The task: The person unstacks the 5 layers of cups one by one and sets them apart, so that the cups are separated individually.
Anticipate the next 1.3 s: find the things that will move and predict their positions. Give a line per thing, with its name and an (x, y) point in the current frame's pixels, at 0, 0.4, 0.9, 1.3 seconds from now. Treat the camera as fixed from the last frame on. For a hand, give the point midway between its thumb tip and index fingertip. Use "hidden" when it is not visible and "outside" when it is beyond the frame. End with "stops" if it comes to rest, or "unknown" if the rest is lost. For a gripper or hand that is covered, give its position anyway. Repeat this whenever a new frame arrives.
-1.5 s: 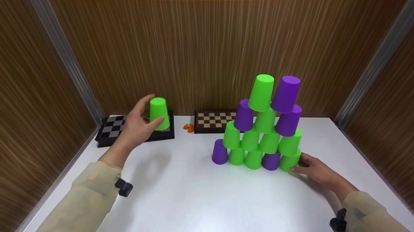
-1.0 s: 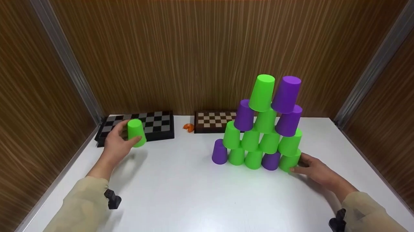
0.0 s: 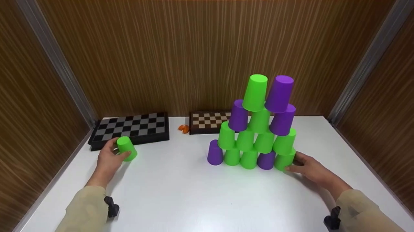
left hand: (128, 143) (126, 134) (161, 108) (212, 89)

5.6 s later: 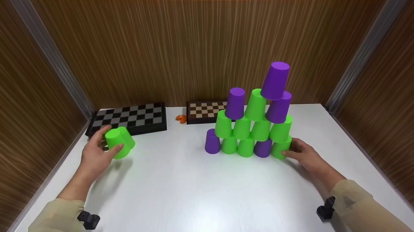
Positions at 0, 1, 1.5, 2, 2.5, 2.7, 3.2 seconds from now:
green plastic cup: hidden (116, 152) (118, 151) (125, 151) stops

